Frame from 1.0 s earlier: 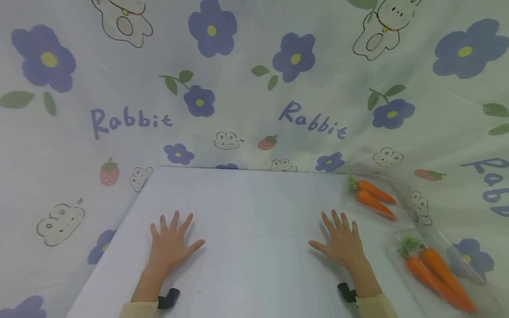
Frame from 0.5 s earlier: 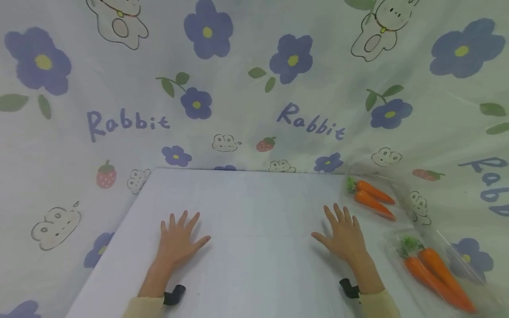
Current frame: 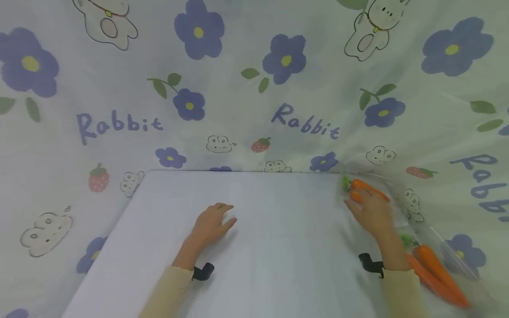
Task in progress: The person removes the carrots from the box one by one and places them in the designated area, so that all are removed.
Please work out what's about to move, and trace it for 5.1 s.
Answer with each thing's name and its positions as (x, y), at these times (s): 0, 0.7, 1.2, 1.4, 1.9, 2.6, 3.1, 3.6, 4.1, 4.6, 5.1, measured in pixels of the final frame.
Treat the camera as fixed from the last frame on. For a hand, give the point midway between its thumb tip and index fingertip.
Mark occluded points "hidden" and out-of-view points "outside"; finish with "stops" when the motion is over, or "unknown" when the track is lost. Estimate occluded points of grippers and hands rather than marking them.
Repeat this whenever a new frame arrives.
clear plastic clamshell box: (366, 193) (366, 193) (366, 193) (369, 194) (357, 188) (329, 191) (302, 199) (266, 210) (247, 220) (228, 234) (224, 234)
orange carrot with green top: (368, 188) (368, 188) (368, 188) (369, 188) (359, 183) (330, 187) (303, 194) (268, 203) (251, 213) (233, 225) (228, 223)
orange carrot with green top: (360, 199) (360, 199) (360, 199) (370, 198) (356, 193) (328, 198) (301, 206) (268, 218) (249, 229) (231, 243) (226, 243)
left hand: (225, 214) (285, 193) (321, 193) (330, 192) (327, 185) (300, 188) (273, 198) (237, 215) (212, 229) (189, 241) (195, 244)
right hand: (343, 196) (390, 190) (390, 198) (385, 198) (371, 198) (342, 201) (315, 208) (282, 218) (263, 231) (249, 249) (245, 254)

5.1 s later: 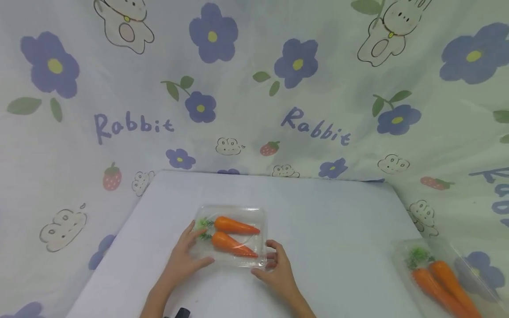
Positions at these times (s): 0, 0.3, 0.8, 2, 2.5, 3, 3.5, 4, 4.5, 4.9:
left hand: (201, 246) (200, 247) (199, 248) (195, 246) (183, 248) (180, 249) (179, 250) (180, 253) (182, 251) (175, 245)
right hand: (251, 258) (250, 258) (249, 258) (246, 251) (243, 252) (243, 253) (242, 254) (243, 254) (241, 253) (241, 250)

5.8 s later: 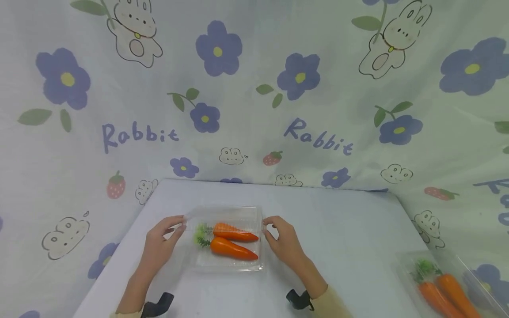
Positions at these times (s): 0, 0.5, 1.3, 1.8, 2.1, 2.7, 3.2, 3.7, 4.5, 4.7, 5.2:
left hand: (174, 224) (181, 205) (194, 202) (194, 203) (194, 203) (194, 203) (194, 203) (195, 204) (195, 206) stops
right hand: (255, 228) (256, 209) (257, 197) (254, 203) (251, 205) (252, 207) (250, 209) stops

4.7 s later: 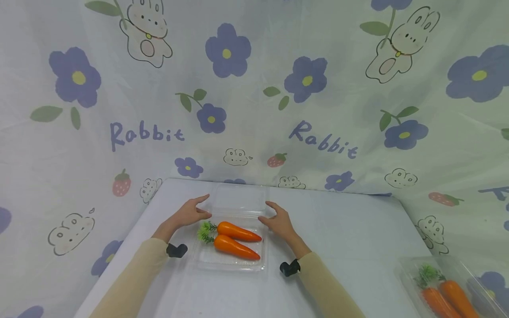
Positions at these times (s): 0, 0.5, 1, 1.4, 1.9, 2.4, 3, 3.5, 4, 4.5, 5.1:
orange carrot with green top: (238, 232) (238, 232) (238, 232) (238, 232) (238, 232) (238, 232) (243, 234) (244, 238) (244, 234) (240, 222) (221, 207)
left hand: (200, 206) (201, 208) (205, 207) (206, 204) (229, 217) (235, 225) (231, 235) (228, 238) (229, 235) (226, 225) (209, 212)
right hand: (254, 211) (253, 211) (258, 212) (260, 213) (260, 227) (256, 242) stops

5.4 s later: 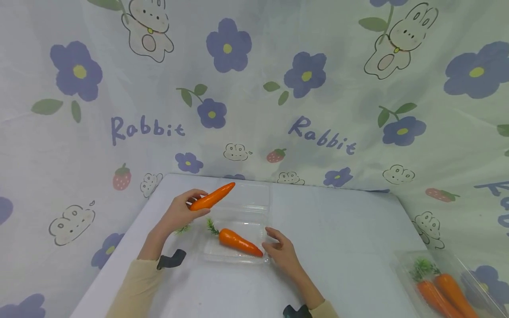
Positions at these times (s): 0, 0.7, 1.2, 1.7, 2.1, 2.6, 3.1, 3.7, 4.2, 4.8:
orange carrot with green top: (212, 198) (192, 204) (189, 212) (187, 217) (188, 220) (189, 221) stops
left hand: (199, 204) (182, 208) (179, 214) (178, 218) (179, 220) (180, 222) (180, 223) (178, 223) (176, 223) (178, 218)

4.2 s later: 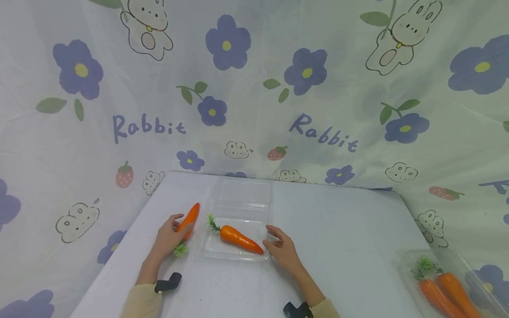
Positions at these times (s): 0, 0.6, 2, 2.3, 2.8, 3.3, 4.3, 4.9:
orange carrot with green top: (239, 239) (239, 239) (239, 239) (239, 239) (241, 240) (243, 241) (237, 217) (202, 202)
left hand: (177, 221) (179, 215) (223, 228) (227, 232) (228, 236) (228, 242) (223, 221) (191, 208)

